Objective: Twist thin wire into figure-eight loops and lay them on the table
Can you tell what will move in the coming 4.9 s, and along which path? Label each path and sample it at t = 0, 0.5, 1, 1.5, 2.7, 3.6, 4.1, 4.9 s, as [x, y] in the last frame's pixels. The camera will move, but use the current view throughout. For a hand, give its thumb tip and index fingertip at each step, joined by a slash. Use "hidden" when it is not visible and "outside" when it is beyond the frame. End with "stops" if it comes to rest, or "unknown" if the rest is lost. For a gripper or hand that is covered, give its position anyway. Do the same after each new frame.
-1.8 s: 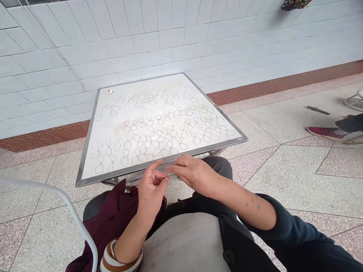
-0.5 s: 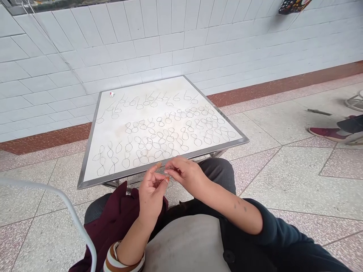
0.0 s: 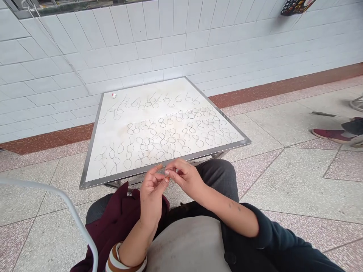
thin wire figure-eight loop: [168, 175] [168, 175] [168, 174] [169, 174] [169, 174] [157, 176] [159, 176] [156, 176]
left hand: [167, 177]/[161, 166] [168, 177]/[161, 166] [168, 177]/[160, 165] [168, 176]/[159, 163] [169, 177]/[162, 167] [155, 172]/[145, 165] [158, 173]/[149, 166] [154, 170]/[146, 165]
right hand: [167, 171]/[167, 174] [168, 167]/[171, 172] [167, 168]/[171, 173] [170, 172]/[176, 173] [169, 168]/[169, 175] [159, 179]/[159, 179] [161, 176]/[160, 180] [159, 175]/[158, 178]

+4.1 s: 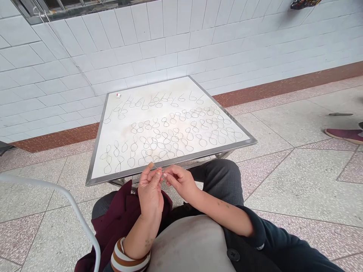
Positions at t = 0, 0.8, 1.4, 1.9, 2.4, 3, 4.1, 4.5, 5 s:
thin wire figure-eight loop: [162, 174] [159, 174] [160, 174] [159, 173] [165, 170] [168, 168] [166, 172] stops
left hand: [161, 171]/[152, 164] [157, 168]/[150, 163] [159, 169]/[152, 164] [158, 170]/[151, 164] [165, 171]/[159, 164] [165, 173]/[160, 164] [165, 174]/[159, 166] [166, 175]/[160, 165] [163, 173]/[156, 163]
right hand: [164, 174]/[163, 178] [162, 173]/[161, 176] [162, 176]/[159, 179] [163, 177]/[157, 176] [166, 166]/[163, 166] [168, 165]/[167, 165] [168, 174]/[167, 169] [168, 175]/[168, 171] [168, 175]/[168, 172]

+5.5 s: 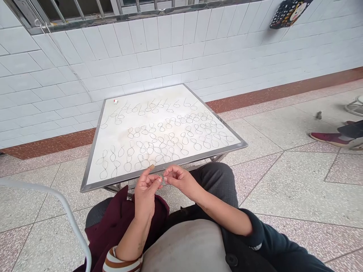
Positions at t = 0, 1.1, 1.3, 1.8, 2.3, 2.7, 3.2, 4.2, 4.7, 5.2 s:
left hand: [161, 177]/[155, 166] [158, 175]/[152, 165] [158, 176]/[152, 165] [158, 175]/[154, 166] [159, 176]/[154, 167] [159, 175]/[154, 168] [159, 177]/[152, 167] [163, 180]/[152, 165] [167, 184]/[158, 168] [164, 182]/[155, 168]
right hand: [163, 179]/[166, 177] [161, 181]/[161, 177] [160, 180]/[160, 176] [159, 178]/[160, 176] [159, 177]/[160, 175] [160, 177]/[160, 175] [161, 177]/[158, 175] [158, 170]/[158, 174] [165, 171]/[162, 174] [168, 171]/[166, 176]

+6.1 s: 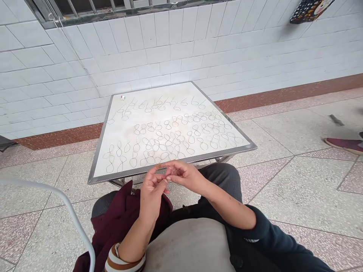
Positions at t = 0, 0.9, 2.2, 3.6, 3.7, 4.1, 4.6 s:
thin wire figure-eight loop: [167, 176] [168, 179] [162, 170] [152, 174] [152, 174] [152, 176] [152, 171]
left hand: [168, 177]/[161, 166] [168, 178]/[161, 166] [162, 172]/[155, 159] [150, 169]/[143, 161] [150, 169]/[143, 162] [149, 172]/[142, 163] [150, 168]/[144, 161]
right hand: [167, 179]/[160, 167] [168, 175]/[164, 171] [164, 161]/[161, 166] [154, 174]/[155, 179] [155, 173]/[154, 178] [154, 176]/[153, 178] [157, 175]/[152, 175]

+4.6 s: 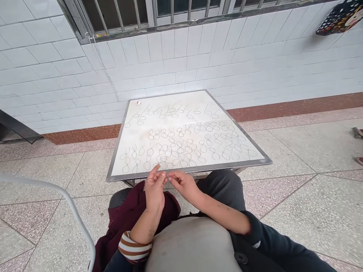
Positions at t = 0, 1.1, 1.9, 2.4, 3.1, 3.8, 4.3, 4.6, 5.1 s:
thin wire figure-eight loop: [167, 176] [145, 137] stops
thin wire with a loop and long tail: [129, 124] [129, 124] [129, 124] [129, 124] [129, 124] [129, 124] [130, 128] [126, 130] [126, 138]
left hand: [166, 173]/[160, 166] [170, 187]/[169, 187] [168, 184]/[168, 185] unknown
right hand: [171, 180]/[166, 179] [150, 140]/[148, 141] [146, 138]/[146, 139] [207, 177]/[204, 179] [225, 175]/[225, 175] [138, 130]/[137, 132] [130, 131]/[130, 132] [129, 132]/[129, 133] [135, 151]/[132, 153]

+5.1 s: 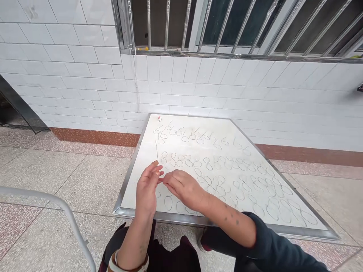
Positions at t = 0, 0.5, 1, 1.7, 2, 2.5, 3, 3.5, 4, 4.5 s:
thin wire with a loop and long tail: [158, 163] [221, 215] [242, 235] [236, 230] [235, 233] [236, 232] [237, 232] [235, 231] [239, 235] [240, 242]
left hand: [157, 170]/[156, 161] [204, 216]/[199, 200] [219, 234]/[210, 211] [224, 236]/[210, 213] [227, 238]/[213, 214] [225, 237]/[208, 211] [230, 241]/[210, 214] [224, 237]/[205, 212] [229, 244]/[206, 214] [226, 245]/[204, 215]
right hand: [167, 184]/[161, 185] [226, 243]/[222, 241] [238, 254]/[235, 250] [231, 249]/[228, 247] [234, 251]/[230, 250] [237, 253]/[232, 249] [233, 251]/[228, 248] [229, 249]/[225, 246] [229, 251]/[224, 249] [233, 253]/[225, 248]

